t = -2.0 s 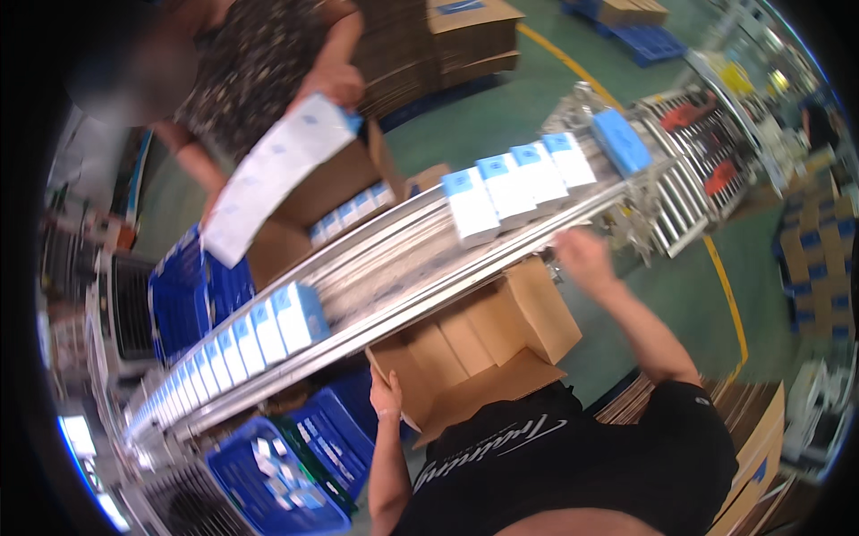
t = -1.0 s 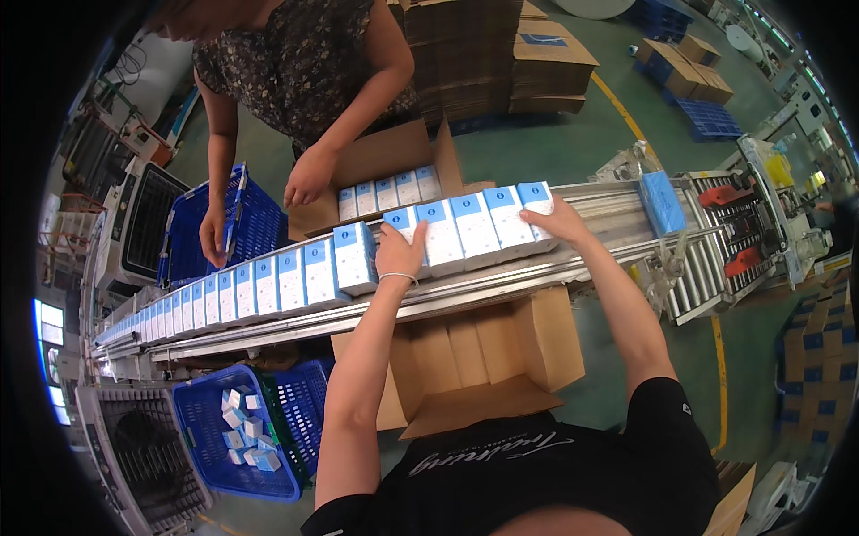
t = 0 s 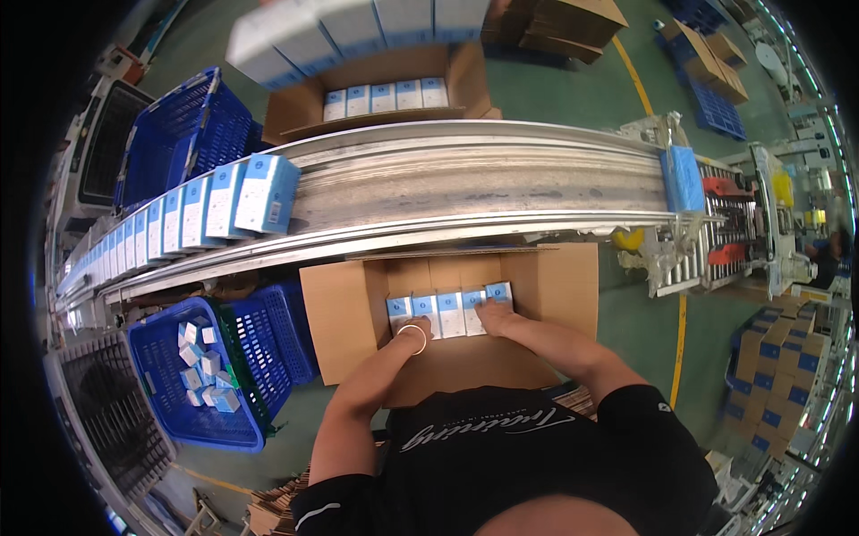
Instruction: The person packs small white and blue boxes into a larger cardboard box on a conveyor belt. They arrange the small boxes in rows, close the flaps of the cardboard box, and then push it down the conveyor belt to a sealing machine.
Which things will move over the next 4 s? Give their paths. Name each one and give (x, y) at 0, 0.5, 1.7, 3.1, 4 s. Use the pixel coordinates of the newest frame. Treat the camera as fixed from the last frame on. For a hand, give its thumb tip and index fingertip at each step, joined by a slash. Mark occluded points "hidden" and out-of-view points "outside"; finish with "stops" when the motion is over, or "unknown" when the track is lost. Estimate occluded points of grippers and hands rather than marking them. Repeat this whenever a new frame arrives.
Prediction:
large cardboard box: (450, 322) (449, 309) (455, 294) (455, 281) (448, 310)
left hand: (429, 332)/(423, 326) (383, 291)/(357, 262) (361, 292)/(344, 270) (354, 305)/(345, 288) (352, 288)/(339, 281)
right hand: (484, 320)/(481, 305) (511, 292)/(507, 283) (491, 295)/(492, 289) (493, 299)/(497, 292) (483, 285)/(477, 276)

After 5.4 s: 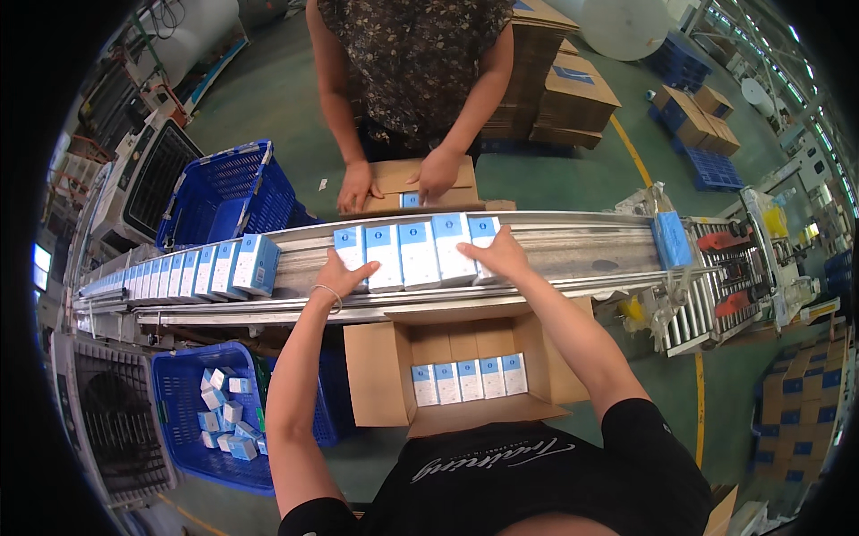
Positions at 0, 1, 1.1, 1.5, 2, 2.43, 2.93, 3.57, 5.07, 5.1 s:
row of white and blue boxes: (417, 252) (485, 251) (482, 301) (465, 346) (465, 339) (464, 343) (459, 349) (465, 338) stops
row of white and blue boxes: (209, 269) (209, 269) (209, 269) (209, 269) (209, 269) (332, 259) (354, 261) (465, 241) (472, 385) (472, 385)
row of white and blue boxes: hidden hidden hidden hidden hidden (204, 271) (204, 271) (204, 271) (404, 242) (414, 239)
left hand: (376, 267)/(342, 257) (434, 267)/(391, 251) (421, 327)/(376, 304) (433, 355)/(406, 349) (426, 352)/(418, 345) (281, 266)/(256, 268) (316, 260)/(280, 256) (425, 255)/(384, 246) (368, 252)/(331, 241) (375, 252)/(340, 239)
right hand: (461, 251)/(504, 234) (547, 256)/(561, 235) (554, 306)/(577, 274) (492, 353)/(519, 327) (496, 363)/(501, 337) (510, 345)/(512, 332) (501, 348)/(500, 339) (516, 247)/(535, 224) (458, 248)/(481, 233) (463, 247)/(486, 230)

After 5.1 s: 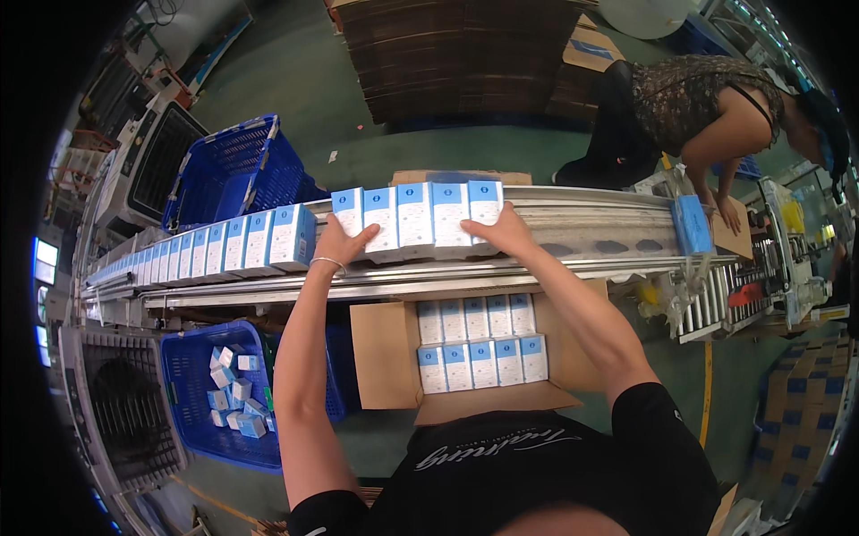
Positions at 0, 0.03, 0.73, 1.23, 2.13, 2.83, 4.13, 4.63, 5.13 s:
row of white and blue boxes: (416, 217) (427, 214) (476, 318) (478, 322) (478, 322) (478, 322) hidden hidden hidden
row of white and blue boxes: (238, 245) (238, 245) (238, 245) (238, 245) (490, 285) (487, 377) stops
row of white and blue boxes: hidden hidden hidden hidden (247, 256) (247, 256) (487, 332) (480, 317) (478, 324)
left hand: (378, 228)/(340, 217) (386, 228)/(349, 214) (446, 337)/(417, 320) (403, 293)/(393, 295) (427, 330)/(374, 286) (442, 341)/(434, 325) (444, 337)/(414, 320) (443, 332)/(419, 317) (381, 365)/(350, 357)
right hand: (472, 224)/(497, 208) (478, 223)/(502, 206) (514, 332)/(530, 301) (495, 345)/(488, 323) (569, 311)/(604, 255) (506, 290)/(505, 276) (530, 343)/(555, 312) (526, 323)/(545, 309) (583, 346)/(599, 318)

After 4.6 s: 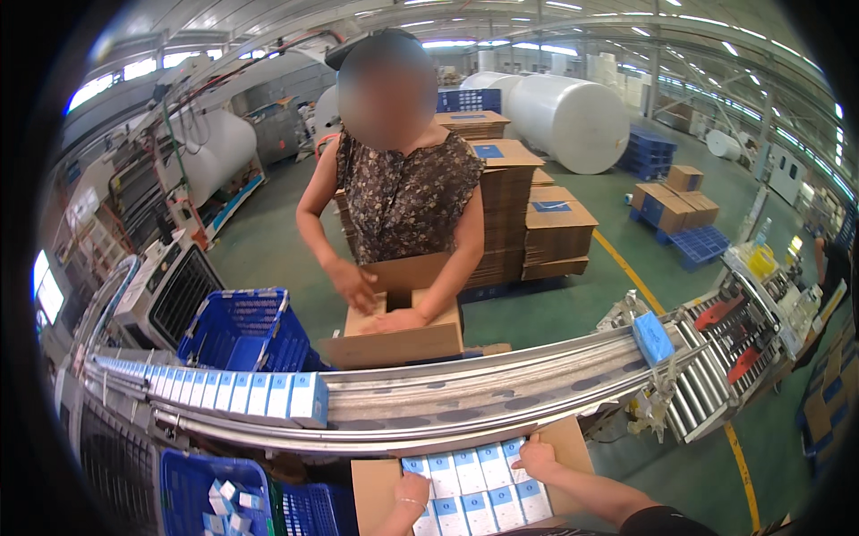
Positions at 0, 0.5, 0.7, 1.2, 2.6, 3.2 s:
large cardboard box: (472, 493) (472, 488) (468, 500) (456, 492) (726, 388) (730, 322)
left hand: (436, 486)/(413, 474) (377, 511)/(349, 504) (448, 522)/(442, 504) (443, 498)/(446, 480) (670, 418)/(675, 423) (702, 339)/(691, 342)
right hand: (513, 470)/(530, 454) (569, 477)/(581, 450) (487, 513)/(496, 478) (517, 501)/(523, 477) (729, 365)/(736, 356) (717, 332)/(726, 323)

